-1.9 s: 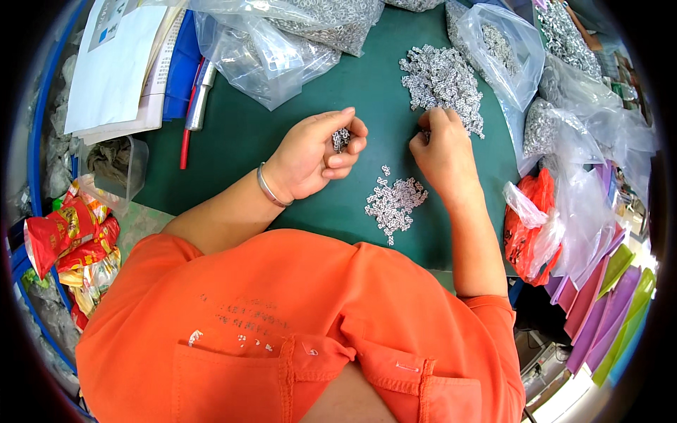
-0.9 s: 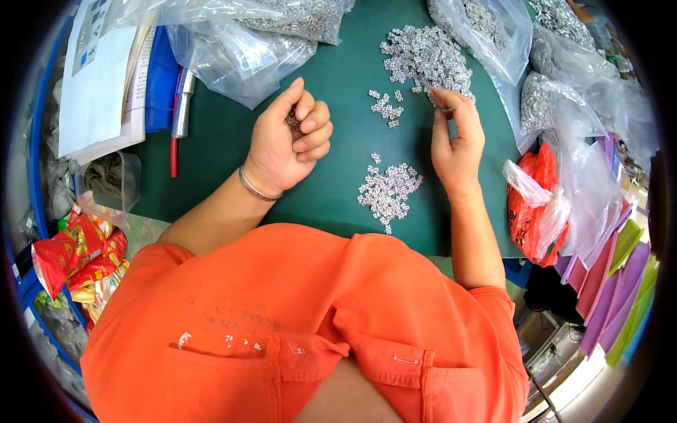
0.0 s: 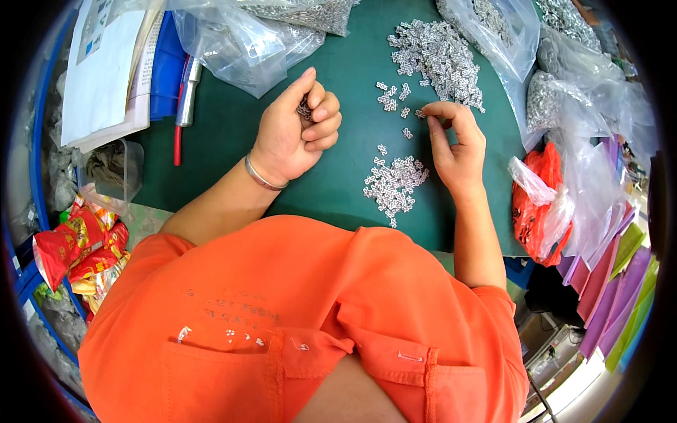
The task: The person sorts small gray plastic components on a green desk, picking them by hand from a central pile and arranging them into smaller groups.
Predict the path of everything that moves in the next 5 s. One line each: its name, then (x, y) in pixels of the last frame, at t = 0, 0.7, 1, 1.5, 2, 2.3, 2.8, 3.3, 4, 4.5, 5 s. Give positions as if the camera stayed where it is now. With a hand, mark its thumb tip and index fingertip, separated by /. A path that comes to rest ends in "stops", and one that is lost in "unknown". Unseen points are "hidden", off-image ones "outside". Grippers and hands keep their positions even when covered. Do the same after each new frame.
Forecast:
right hand: (429, 120)/(429, 111) (408, 116)/(408, 112) (439, 129)/(442, 121) (408, 148)/(407, 142) (419, 109)/(409, 101) (415, 115)/(415, 105) (409, 105)/(409, 99) (393, 104)/(394, 95) (408, 102)/(414, 95) (404, 97)/(408, 86) (406, 116)/(407, 109)

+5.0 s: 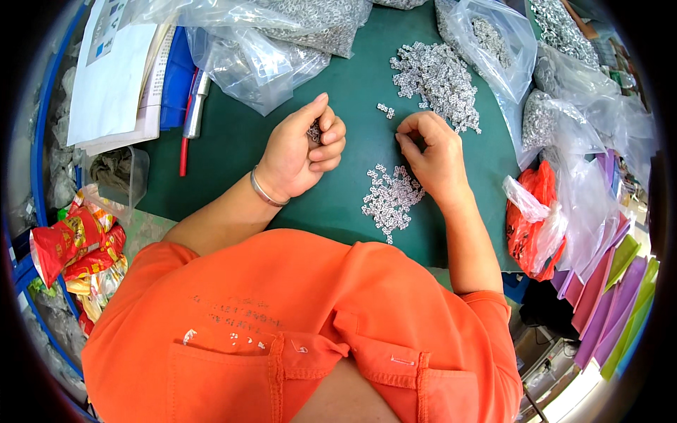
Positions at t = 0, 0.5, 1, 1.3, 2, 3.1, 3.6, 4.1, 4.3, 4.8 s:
handful of small gray components: (314, 132) (328, 140) stops
left hand: (319, 95)/(322, 124) (333, 107)/(347, 132) (332, 104)/(343, 129) stops
right hand: (404, 136)/(406, 130) (411, 125)/(416, 114) (413, 161)/(409, 152) (413, 135)/(411, 127) (409, 130)/(393, 113) (434, 129)/(424, 111) (405, 148)/(407, 141) (419, 137)/(419, 131) (403, 141)/(400, 135) (407, 157)/(410, 153)

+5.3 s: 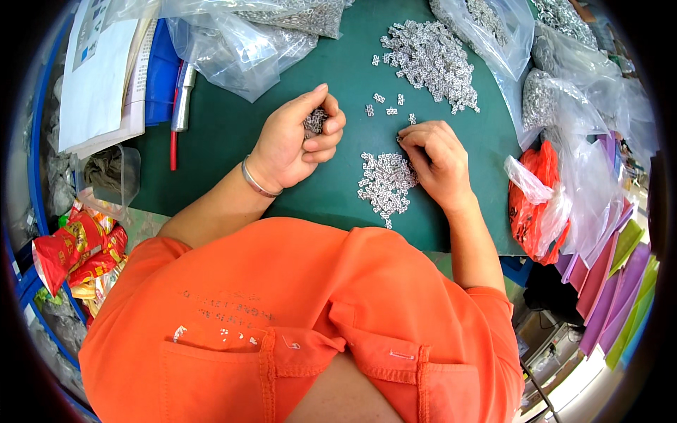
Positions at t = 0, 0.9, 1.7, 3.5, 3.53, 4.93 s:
right hand: (406, 145)/(408, 139) (405, 130)/(402, 123) (409, 115)/(400, 108) (436, 124)/(420, 102) (437, 123)/(422, 101) (404, 130)/(406, 124)

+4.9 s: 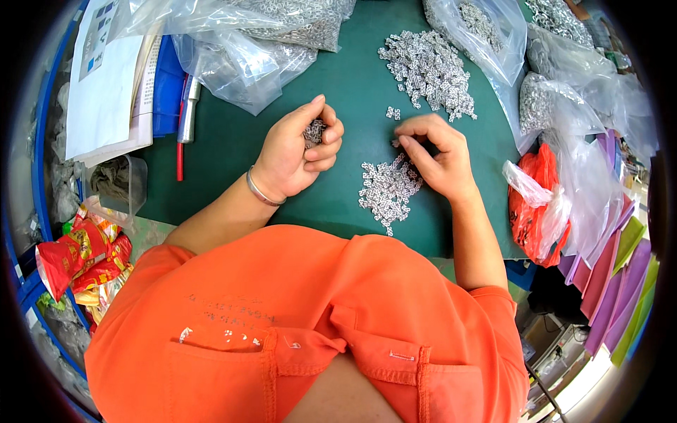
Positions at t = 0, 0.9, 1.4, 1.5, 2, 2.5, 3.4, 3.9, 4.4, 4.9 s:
right hand: (403, 139)/(405, 133) (415, 134)/(399, 121) (402, 114)/(401, 100) (382, 118)/(382, 107) (381, 100)/(381, 91) (379, 93)/(382, 84) (403, 121)/(404, 119) (415, 121)/(417, 117) (401, 112)/(402, 104) (401, 163)/(390, 139)

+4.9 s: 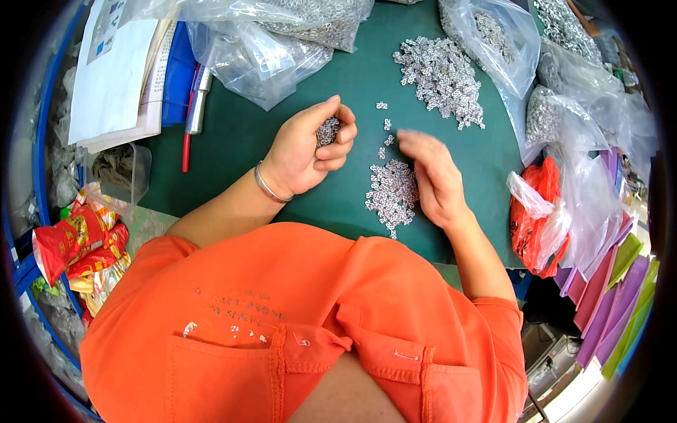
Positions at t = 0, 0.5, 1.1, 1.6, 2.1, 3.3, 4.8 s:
handful of small gray components: (328, 131) (327, 132) (326, 131) (326, 130) (325, 131) (339, 148) (335, 142)
left hand: (331, 97)/(346, 118) (328, 97)/(343, 117) (329, 97)/(344, 118) (329, 97)/(344, 118) (328, 97)/(346, 118) (346, 110)/(371, 139) (341, 108)/(358, 134)
right hand: (408, 167)/(400, 143) (413, 150)/(409, 125) (441, 134)/(433, 111) (425, 139)/(429, 129) (438, 126)/(441, 121) (427, 134)/(432, 131) (413, 140)/(413, 137)

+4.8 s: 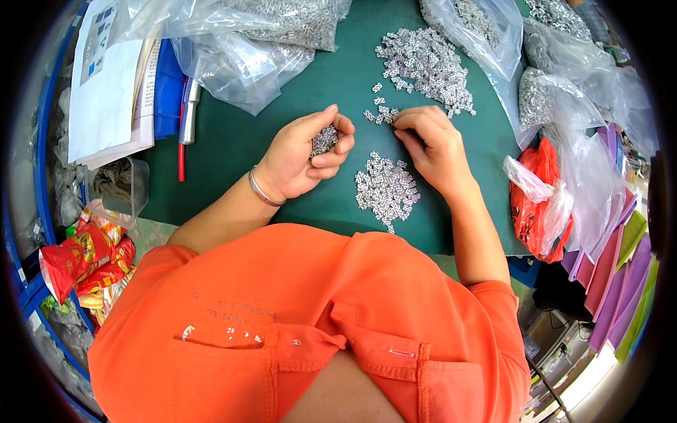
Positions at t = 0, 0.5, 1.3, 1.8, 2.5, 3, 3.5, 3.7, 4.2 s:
right hand: (403, 132)/(402, 129) (403, 149)/(404, 144) (409, 113)/(407, 105) (417, 136)/(417, 129) (403, 133)/(401, 123) (395, 129)/(394, 120) (406, 113)/(406, 104) (395, 111)/(395, 98) (402, 107)/(401, 96)

